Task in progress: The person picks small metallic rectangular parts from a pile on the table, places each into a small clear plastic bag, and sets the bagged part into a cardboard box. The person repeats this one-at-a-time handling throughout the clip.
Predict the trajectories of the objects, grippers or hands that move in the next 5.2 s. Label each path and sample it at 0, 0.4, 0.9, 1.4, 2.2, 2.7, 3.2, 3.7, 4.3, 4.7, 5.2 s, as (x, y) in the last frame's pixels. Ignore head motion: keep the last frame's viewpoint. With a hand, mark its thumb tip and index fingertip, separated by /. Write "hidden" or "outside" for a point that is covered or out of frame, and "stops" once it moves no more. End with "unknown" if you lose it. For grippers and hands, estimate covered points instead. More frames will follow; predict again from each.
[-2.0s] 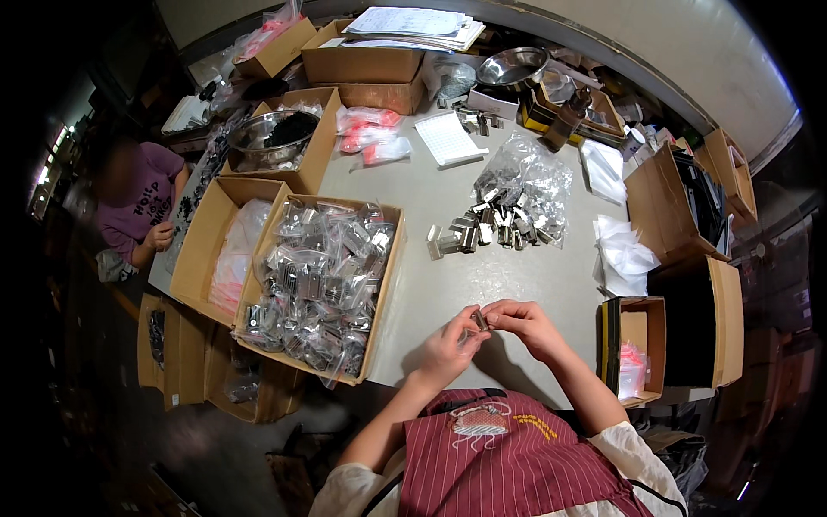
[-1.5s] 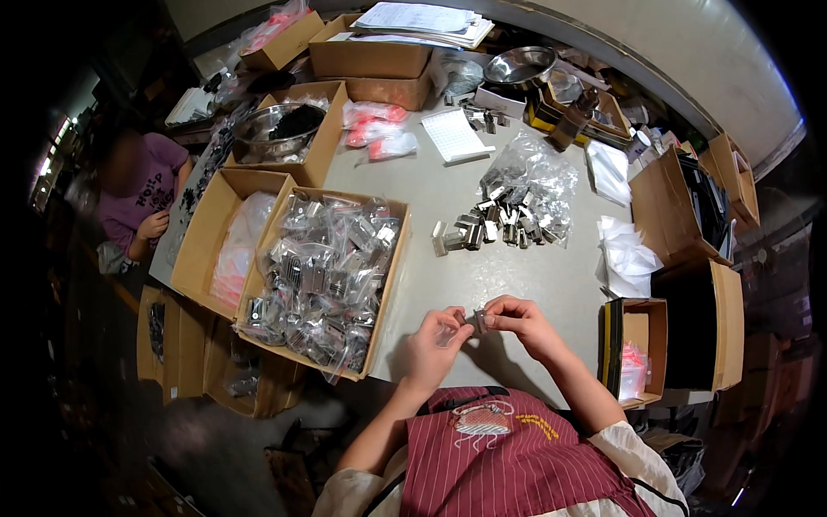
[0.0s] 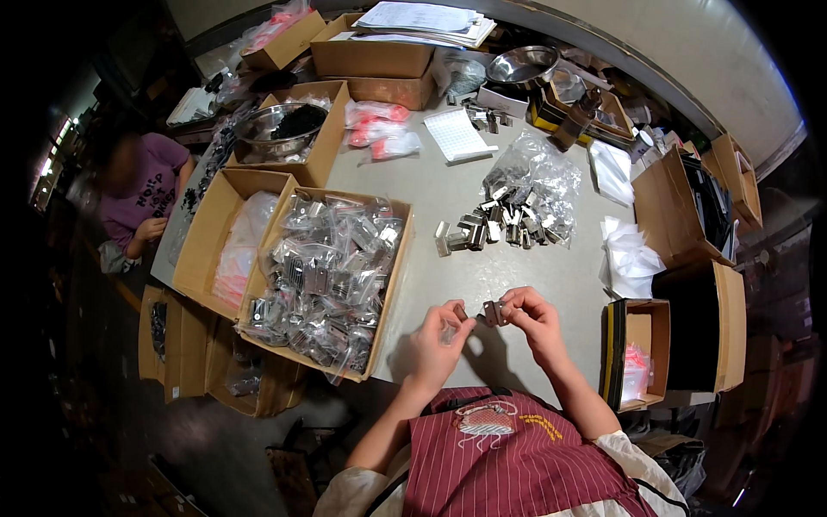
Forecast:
small clear plastic bag: (447, 331) (462, 337) (452, 339) (455, 328) (452, 331) (440, 332) (431, 334) (433, 340) (435, 343) (449, 342) (460, 338)
small stack of metal parts: (460, 313) (477, 319) (465, 318) (472, 316) (481, 314) (465, 322) (450, 323) (447, 327) (450, 326) (465, 328) (477, 324)
rectangular metal part: (442, 238) (442, 238) (442, 238) (442, 238) (442, 238) (442, 238) (442, 238) (442, 238) (457, 277) (500, 309) (519, 329)
rectangular metal part: hidden hidden hidden hidden hidden (460, 241) (460, 241) (464, 242) (483, 275) (494, 297) (494, 297)
left hand: (473, 324)/(460, 312) (481, 333)/(473, 320) (473, 330)/(460, 312) (474, 325)/(464, 318) (470, 313)/(461, 309) (456, 313)/(449, 313) (447, 312)/(438, 314) (444, 316)/(438, 321) (443, 320)/(439, 323) (457, 318)/(453, 321) (487, 336)/(471, 330)
right hand: (505, 314)/(505, 317) (495, 323)/(487, 320) (498, 315)/(497, 317) (485, 316)/(481, 322) (507, 316)/(491, 297) (483, 306)/(471, 295) (479, 287)/(481, 283) (490, 241)/(481, 233) (465, 290)/(463, 268) (505, 318)/(501, 298) (528, 329)/(523, 306)

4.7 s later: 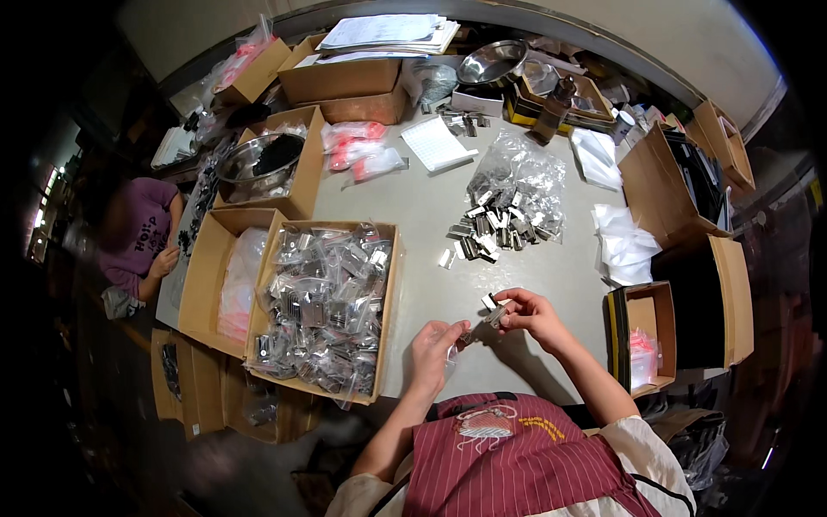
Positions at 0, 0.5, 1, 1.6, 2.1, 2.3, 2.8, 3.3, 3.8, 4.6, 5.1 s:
small clear plastic bag: (451, 354) (460, 349) (479, 364) (455, 351) (449, 356) (459, 351) (460, 355) (458, 357) (456, 348) (455, 351) (420, 338)
small stack of metal parts: (465, 339) (476, 334) (498, 344) (473, 339) (482, 342) (495, 344) (492, 346) (493, 352) (493, 353) (489, 351) (443, 324)
rectangular metal part: (496, 317) (516, 336) (508, 346) hidden hidden hidden hidden hidden hidden hidden hidden
rectangular metal part: (490, 302) (490, 302) (490, 302) (492, 297) (488, 335) hidden hidden hidden hidden hidden hidden
left hand: (456, 329)/(452, 333) (487, 344)/(471, 341) (507, 357)/(493, 348) (464, 333)/(458, 333) (470, 339)/(462, 335) (483, 338)/(474, 333) (480, 333)/(470, 336) (485, 339)/(472, 341) (486, 341)/(475, 342) (484, 344)/(471, 346) (438, 328)/(429, 330)
right hand: (503, 323)/(497, 303) (526, 333)/(519, 310) (521, 346)/(494, 307) (506, 299)/(502, 284) (503, 338)/(496, 331) (506, 334)/(496, 330) (506, 345)/(491, 332) (503, 347)/(492, 338) (502, 351)/(491, 340) (493, 355)/(487, 339) (450, 269)/(446, 265)

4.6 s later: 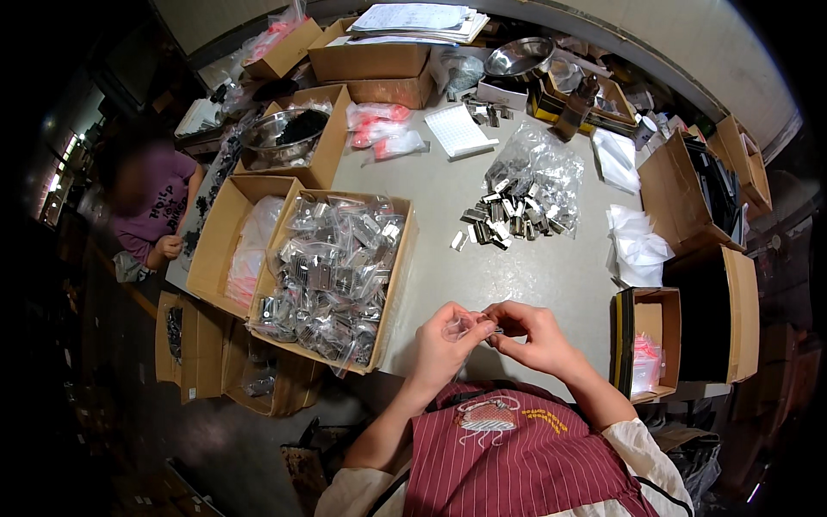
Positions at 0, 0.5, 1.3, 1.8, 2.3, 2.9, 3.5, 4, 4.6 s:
small clear plastic bag: (457, 330) (425, 316) (421, 321) (422, 310) (428, 318) (430, 302) (442, 309) (461, 332) (458, 336)
small stack of metal parts: (492, 333) (449, 304) (453, 308) (454, 305) (454, 297) (461, 299) (482, 299) (496, 319) (498, 328)
rectangular metal part: (460, 240) (460, 240) (460, 240) (460, 240) (475, 284) hidden hidden hidden hidden
rectangular metal part: hidden (461, 243) (471, 308) hidden hidden hidden hidden hidden hidden
rectangular metal part: hidden hidden (461, 231) (461, 231) (461, 231) (461, 231) (498, 303) hidden hidden
left hand: (488, 325)/(474, 326) (443, 308)/(434, 309) (449, 315)/(437, 310) (449, 305)/(440, 301) (456, 310)/(444, 303) (457, 301)/(447, 296) (471, 304)/(461, 296) (488, 312)/(477, 304) (488, 317)/(474, 315)
right hand: (496, 338)/(492, 322) (462, 252)/(458, 248) (492, 305)/(479, 296) (466, 269)/(459, 260) (486, 274)/(477, 268) (473, 262)/(462, 253) (507, 296)/(502, 288) (505, 303)/(479, 291) (510, 313)/(494, 308)

